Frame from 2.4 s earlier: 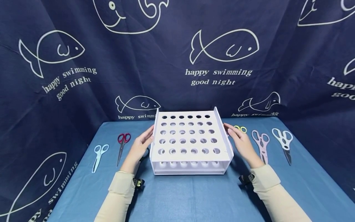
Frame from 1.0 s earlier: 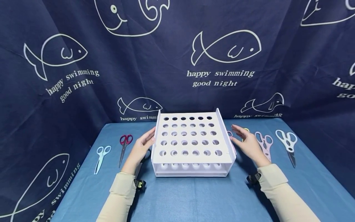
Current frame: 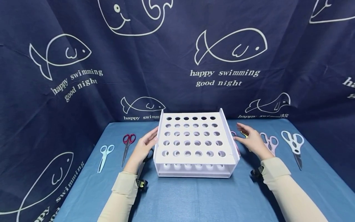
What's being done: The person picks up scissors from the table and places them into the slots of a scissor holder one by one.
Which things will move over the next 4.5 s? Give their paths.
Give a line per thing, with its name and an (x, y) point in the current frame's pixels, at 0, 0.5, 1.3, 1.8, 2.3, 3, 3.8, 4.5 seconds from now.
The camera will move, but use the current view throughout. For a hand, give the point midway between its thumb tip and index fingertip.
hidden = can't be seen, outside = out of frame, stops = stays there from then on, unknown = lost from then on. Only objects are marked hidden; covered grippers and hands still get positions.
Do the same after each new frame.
right hand: (239, 130) (239, 131) (238, 133) (236, 134) (235, 136) (236, 135) (238, 134) (242, 132)

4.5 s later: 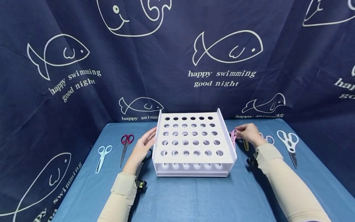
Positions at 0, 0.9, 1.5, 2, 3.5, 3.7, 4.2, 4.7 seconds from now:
small pink scissors: (234, 139) (235, 139) (236, 134) (238, 125) (220, 95) (215, 96) (202, 96) (190, 98)
right hand: (239, 131) (245, 130) (246, 123) (249, 116) (232, 86) (227, 86) (213, 87) (200, 91)

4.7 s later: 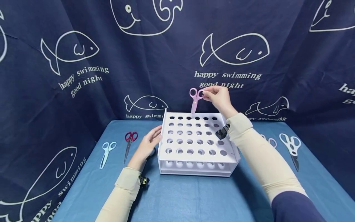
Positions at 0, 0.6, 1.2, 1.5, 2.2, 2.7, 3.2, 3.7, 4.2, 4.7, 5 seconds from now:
small pink scissors: (196, 98) (187, 101) (182, 105) (182, 107) (181, 111) (181, 113) stops
right hand: (207, 91) (197, 94) (193, 98) (192, 100) (191, 105) (190, 108) stops

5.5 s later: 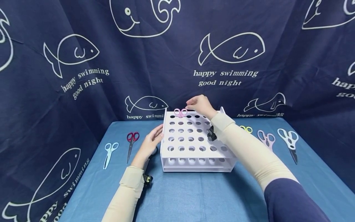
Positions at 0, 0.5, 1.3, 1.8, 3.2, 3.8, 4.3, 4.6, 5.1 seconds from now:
right hand: (190, 106) (195, 102) (218, 98) (230, 101) (256, 116) (262, 123) (267, 126) (269, 129) (274, 134)

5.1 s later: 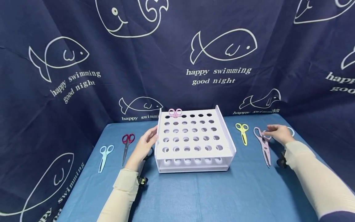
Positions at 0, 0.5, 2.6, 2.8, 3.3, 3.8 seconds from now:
large pale pink kitchen scissors: (265, 144) (263, 144) (264, 144) (263, 141) (259, 135) (252, 129)
right hand: (269, 130) (271, 132) (275, 128) (274, 124) (272, 117) (266, 111)

